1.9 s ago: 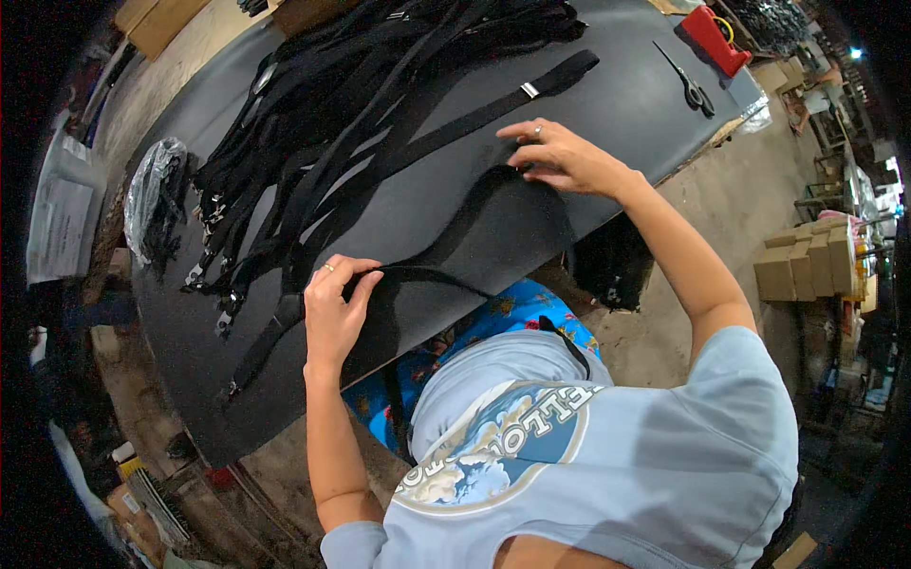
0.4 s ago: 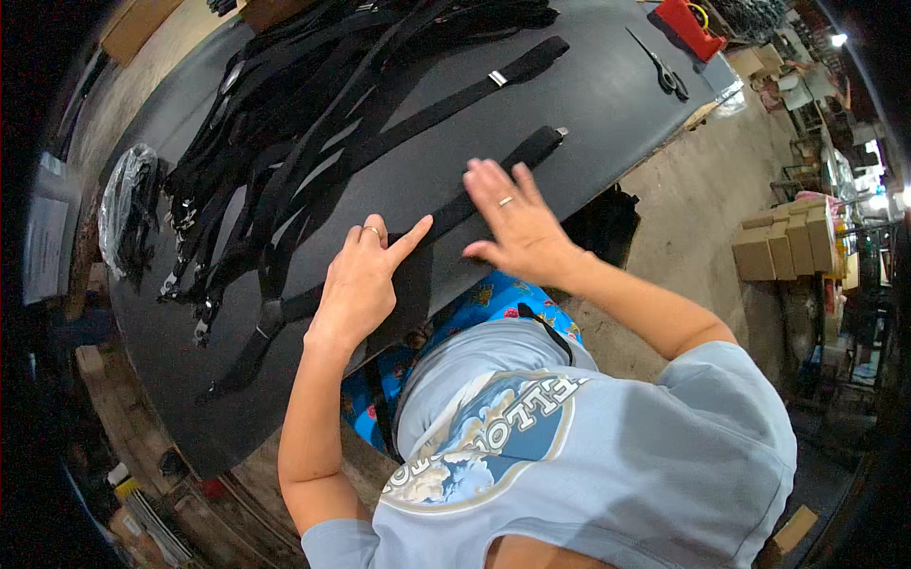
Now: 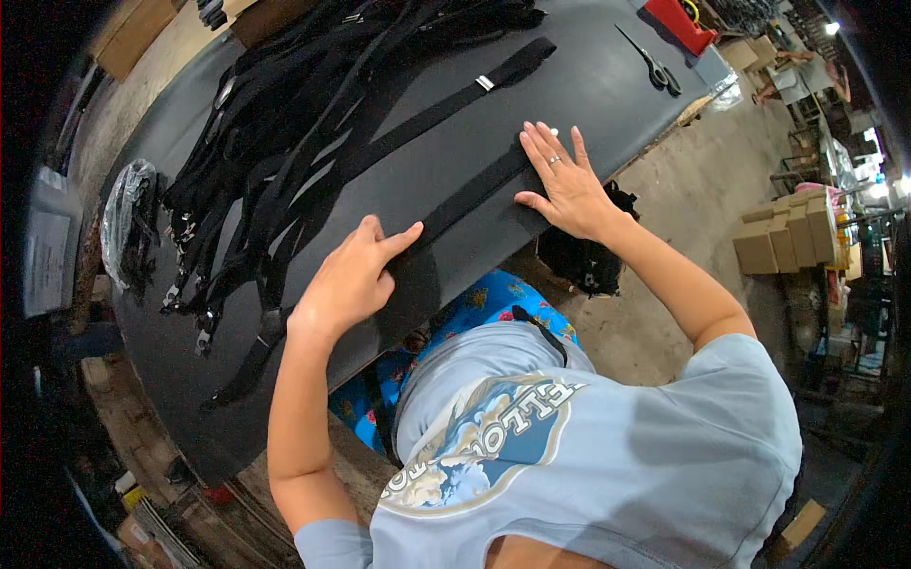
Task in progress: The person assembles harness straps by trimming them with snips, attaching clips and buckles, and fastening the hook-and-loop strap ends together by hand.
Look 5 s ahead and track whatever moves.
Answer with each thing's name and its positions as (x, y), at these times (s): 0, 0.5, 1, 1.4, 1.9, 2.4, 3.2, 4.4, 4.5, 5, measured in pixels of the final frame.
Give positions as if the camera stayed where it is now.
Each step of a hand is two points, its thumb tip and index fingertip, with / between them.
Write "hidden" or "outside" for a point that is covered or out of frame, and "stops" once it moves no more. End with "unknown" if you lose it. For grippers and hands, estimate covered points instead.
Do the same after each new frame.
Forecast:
black Y-shaped suspenders with metal clips: (430, 228) (376, 281) (375, 278) (382, 277) (377, 273) (381, 269) (314, 314) (399, 269) (383, 280) (331, 261)
left hand: (379, 264)/(417, 224) (553, 224)/(545, 148) (557, 219)/(546, 151) unknown
right hand: (518, 197)/(528, 134) (547, 182)/(546, 140) (571, 142)/(562, 135) (580, 148)/(564, 138) (558, 178)/(553, 128) (553, 179)/(551, 134) (407, 325)/(380, 260) (500, 94)/(477, 75) (509, 90)/(482, 75) (533, 76)/(517, 65)

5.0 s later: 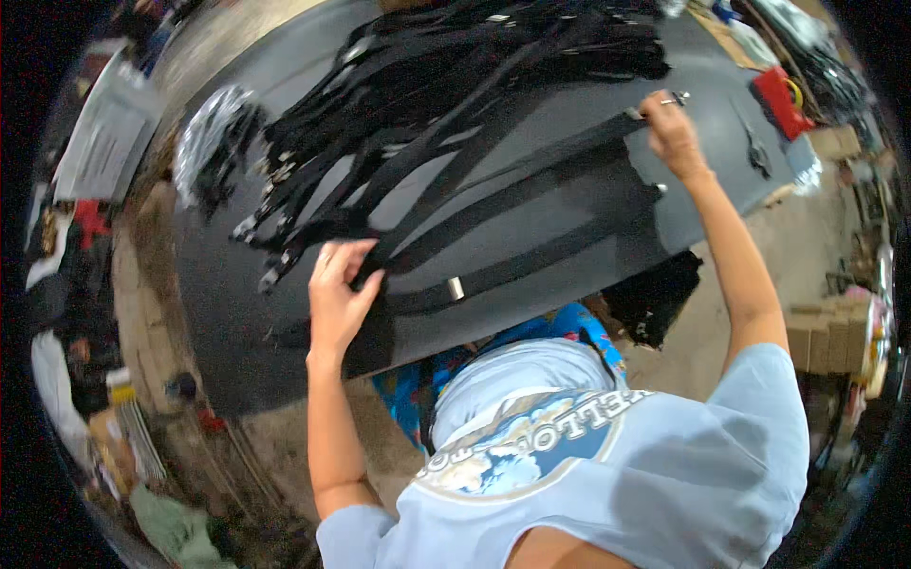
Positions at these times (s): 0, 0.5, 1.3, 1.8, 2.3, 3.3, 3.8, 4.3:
black Y-shaped suspenders with metal clips: (434, 239) (548, 163) (506, 177) (486, 187) (469, 203) (509, 171) (508, 176) (498, 187)
left hand: (378, 272)/(369, 245) (568, 145)/(568, 121) (623, 144)/(617, 126) (628, 153)/(621, 136) (630, 150)/(626, 137) (500, 194)/(485, 179) (508, 198)/(492, 181) (493, 211)/(480, 193)
right hand: (657, 127)/(647, 112) (623, 119)/(633, 126) (623, 123)/(624, 132) (630, 136)/(632, 145) (644, 142)/(643, 140) (673, 105)/(661, 113) (585, 135)/(564, 99) (545, 177)/(529, 158)

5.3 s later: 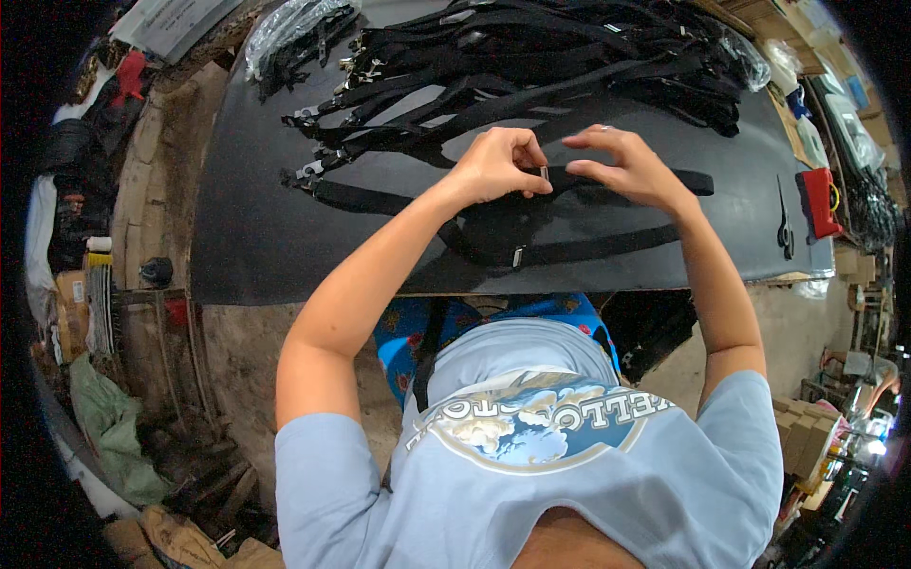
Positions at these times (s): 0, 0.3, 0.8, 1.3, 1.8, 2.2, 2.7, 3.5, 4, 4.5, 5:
black Y-shaped suspenders with metal clips: (555, 176) (539, 176) (533, 175) (531, 189) (533, 175) (535, 175) (542, 172) (542, 173) (552, 177) (535, 179) (535, 180)
left hand: (546, 188)/(539, 169) (549, 188)/(541, 160) (538, 179)/(533, 163) (521, 187)/(526, 175) (514, 179)/(515, 164) (512, 179)/(516, 163) (517, 181)/(525, 169) (516, 181)/(524, 169) (531, 179)/(532, 171) (648, 216)/(666, 174) (651, 218)/(669, 175)
right hand: (575, 173)/(568, 147) (551, 181)/(550, 168) (545, 176)/(554, 177) (653, 154)/(623, 144) (648, 170)/(640, 165) (694, 163)/(697, 168) (665, 144)/(662, 128) (651, 182)/(670, 149) (686, 173)/(683, 158) (703, 176)/(702, 169) (707, 182)/(703, 176)

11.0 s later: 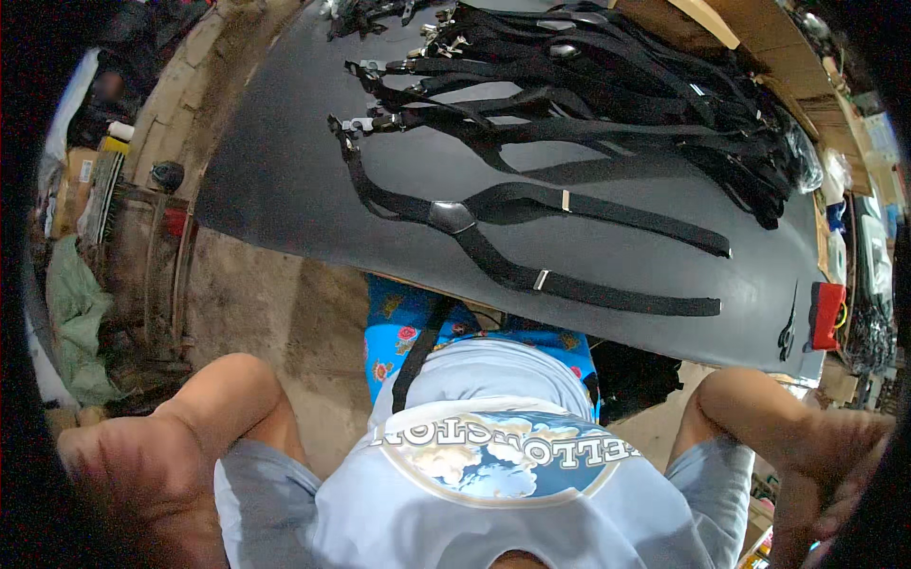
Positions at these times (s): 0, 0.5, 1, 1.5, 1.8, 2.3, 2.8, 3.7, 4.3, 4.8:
black Y-shaped suspenders with metal clips: (491, 206) (491, 206) (491, 206) (491, 206) (470, 215) (501, 203) (528, 213) (518, 221) stops
left hand: (296, 536)/(245, 495) (401, 539)/(326, 478) unknown

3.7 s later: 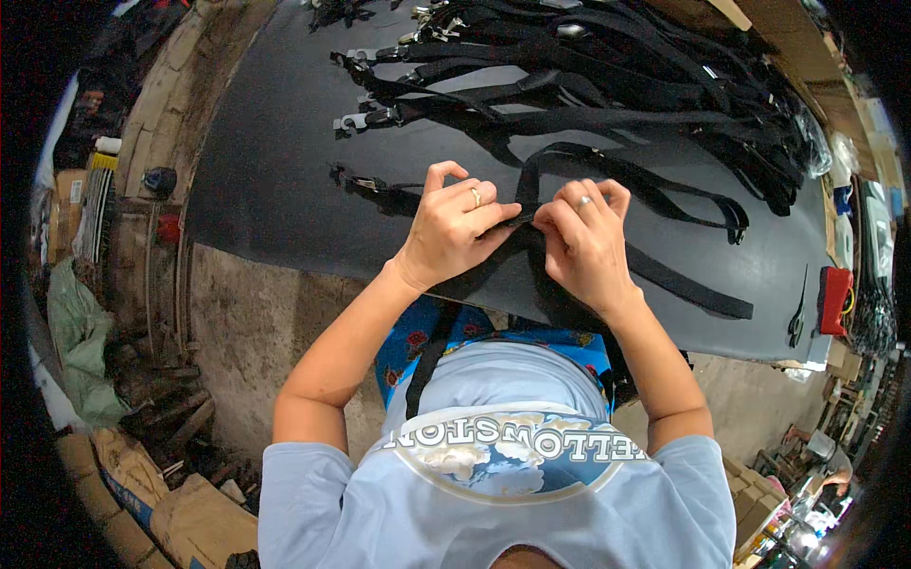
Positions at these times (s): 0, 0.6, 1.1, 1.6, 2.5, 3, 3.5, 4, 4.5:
black Y-shaped suspenders with metal clips: (528, 215) (534, 213) (528, 211) (537, 203) (541, 189) (527, 222) (538, 227) (526, 234) (522, 232)
left hand: (507, 228)/(514, 213) (506, 224)/(514, 210) (507, 224)/(513, 210) (511, 217)/(511, 203) (502, 207)/(499, 184) (492, 233)/(496, 179) (488, 230)/(507, 205) (483, 238)/(508, 183) (497, 239)/(503, 228)
right hand: (549, 226)/(546, 219) (551, 227)/(554, 225) (543, 225)/(537, 219) (564, 278)/(578, 273) (526, 284)/(522, 284) (571, 243)/(575, 238) (573, 253)/(573, 244) (549, 254)/(548, 240) (537, 232)/(527, 221)

